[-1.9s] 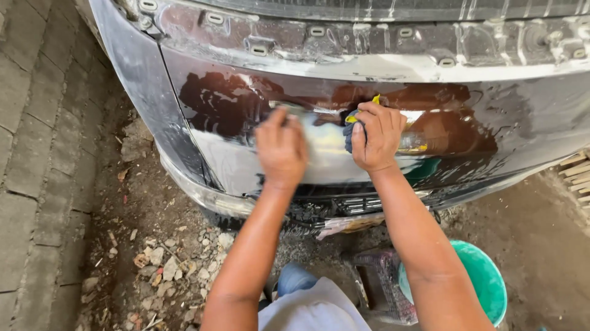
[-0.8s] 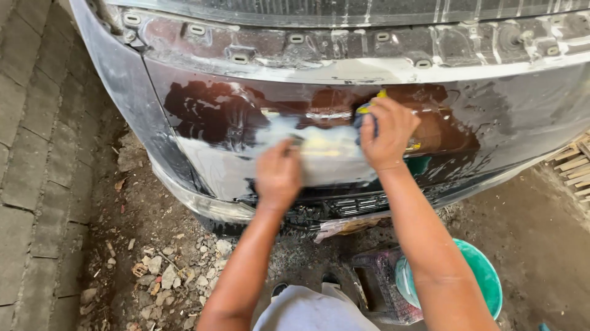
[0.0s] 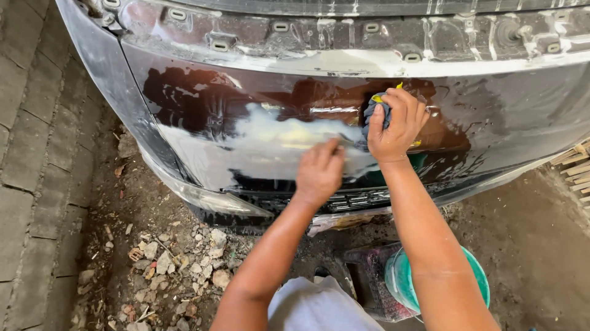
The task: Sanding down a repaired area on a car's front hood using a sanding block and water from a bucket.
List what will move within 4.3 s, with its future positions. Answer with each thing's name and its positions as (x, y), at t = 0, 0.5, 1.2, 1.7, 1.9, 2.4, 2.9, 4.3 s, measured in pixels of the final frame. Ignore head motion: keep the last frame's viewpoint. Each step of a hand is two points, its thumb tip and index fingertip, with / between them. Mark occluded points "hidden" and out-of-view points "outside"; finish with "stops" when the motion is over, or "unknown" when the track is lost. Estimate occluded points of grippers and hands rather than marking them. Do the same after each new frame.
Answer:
small dark sanding block: (342, 141) (346, 147) (344, 151) (358, 151) (285, 146) (314, 140) (331, 140) (346, 145)
left hand: (338, 156)/(336, 151) (335, 164)/(339, 156) (328, 167)/(332, 159) (344, 169)/(346, 160) (271, 159)/(273, 156) (305, 157)/(304, 151) (319, 155)/(320, 149) (327, 154)/(327, 151)

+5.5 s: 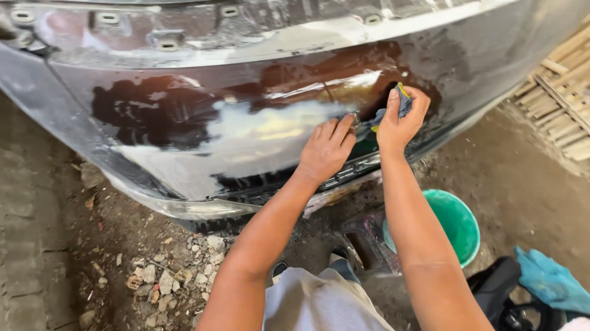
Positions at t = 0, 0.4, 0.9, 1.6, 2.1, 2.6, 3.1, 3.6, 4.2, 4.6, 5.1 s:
small dark sanding block: (353, 120) (387, 147) (432, 190) (408, 184) (405, 191) (420, 195) (426, 191) (425, 196) (431, 205) (428, 209) (444, 206)
grey and yellow cloth: (396, 103) (416, 157) (457, 185) (434, 187) (437, 180) (437, 180) (437, 180) (437, 180) (403, 197) (438, 190) (450, 189)
left hand: (344, 140)/(346, 130) (384, 146)/(387, 141) (434, 185)/(437, 180) (407, 188)/(406, 185) (404, 189)/(404, 188) (414, 195)/(414, 191) (416, 193)/(417, 192) (416, 199)/(415, 198) (392, 212)/(398, 205) (419, 205)/(418, 199) (443, 193)/(439, 188)
right hand: (394, 92)/(402, 90) (434, 142)/(417, 139) (453, 181)/(450, 180) (424, 195)/(425, 195) (417, 196)/(412, 197) (426, 194)/(423, 193) (437, 190)/(437, 186) (434, 196)/(429, 193) (434, 210)/(432, 208) (432, 209)/(429, 207) (440, 208)/(442, 199)

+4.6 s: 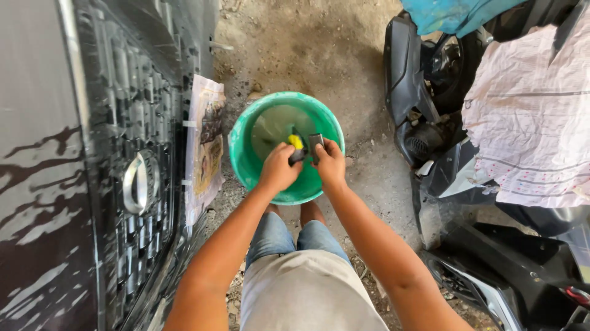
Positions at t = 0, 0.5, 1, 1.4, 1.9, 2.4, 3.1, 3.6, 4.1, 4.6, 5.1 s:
small dark sanding block: (316, 145) (313, 171) (311, 207) (239, 257) outside outside outside outside outside outside outside
grey and yellow cloth: (296, 148) (294, 176) (295, 224) (224, 285) outside outside outside outside outside outside outside
left hand: (300, 163)/(295, 153) (299, 162)/(293, 153) (300, 201)/(310, 196) (232, 261)/(217, 247) outside outside outside outside outside outside outside
right hand: (318, 144)/(316, 138) (311, 181)/(306, 163) (314, 214)/(312, 199) (255, 261)/(254, 246) outside outside outside outside outside outside outside

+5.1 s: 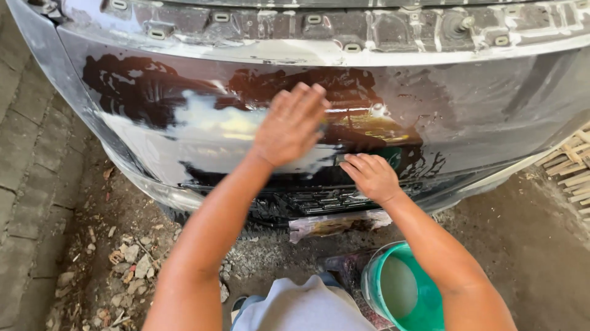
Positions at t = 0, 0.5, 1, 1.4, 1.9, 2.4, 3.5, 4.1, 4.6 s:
small dark sanding block: (340, 160) (292, 157) (296, 175) (302, 172) (326, 154) (314, 171) (331, 154) (306, 157) (293, 167)
grey and yellow cloth: (318, 115) (288, 94) (276, 93) (297, 102) (286, 94) (285, 94) (289, 95) (288, 95) (294, 100)
left hand: (321, 132)/(327, 100) (293, 112)/(294, 77) (282, 103)/(277, 68) (303, 118)/(304, 85) (292, 110)/(290, 77) (291, 110)/(289, 77) (293, 110)/(292, 77) (294, 113)/(293, 79) (295, 115)/(294, 85)
right hand: (354, 173)/(343, 163) (309, 171)/(296, 161) (316, 182)/(304, 174) (321, 180)/(309, 171) (331, 166)/(322, 159) (331, 179)/(319, 171) (332, 169)/(324, 161) (318, 173)/(307, 163) (313, 175)/(300, 165)

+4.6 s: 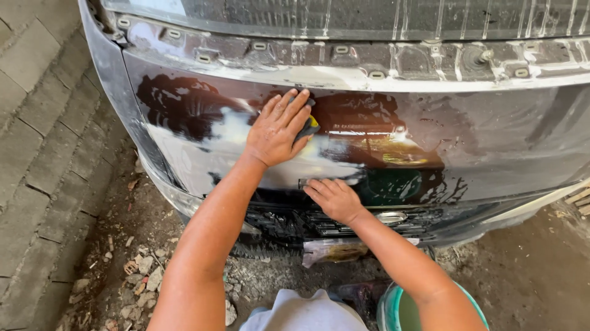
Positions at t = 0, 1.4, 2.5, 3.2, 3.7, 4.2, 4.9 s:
small dark sanding block: (303, 184) (323, 169) (301, 186) (304, 171) (286, 189) (300, 169) (294, 184)
left hand: (307, 135)/(307, 107) (311, 145)/(311, 127) stops
right hand: (322, 192)/(310, 183) (326, 186)/(319, 179) (319, 193)/(308, 185) (313, 186)/(302, 177) (301, 196)/(291, 189) (304, 187)/(294, 179) (309, 193)/(299, 186)

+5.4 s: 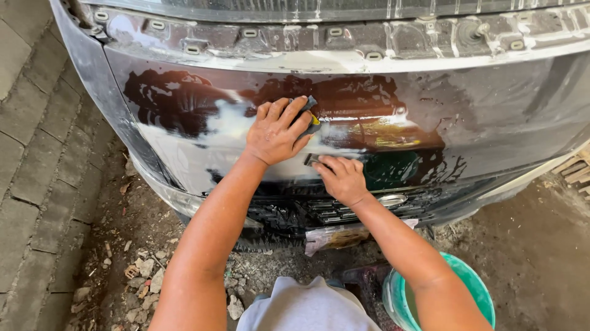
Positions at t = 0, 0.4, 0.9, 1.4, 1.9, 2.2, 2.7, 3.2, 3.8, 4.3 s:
small dark sanding block: (312, 160) (309, 174) (325, 158) (304, 184) (323, 169) (331, 164) (345, 161) (315, 184) (308, 188) (309, 167)
right hand: (320, 178)/(309, 170) (324, 185)/(314, 176) (331, 177)/(321, 169) (321, 189)/(309, 181) (335, 180)/(324, 172) (342, 177)/(332, 169) (352, 175)/(340, 167) (332, 185)/(324, 179) (327, 190)/(315, 183) (321, 186)/(309, 179)

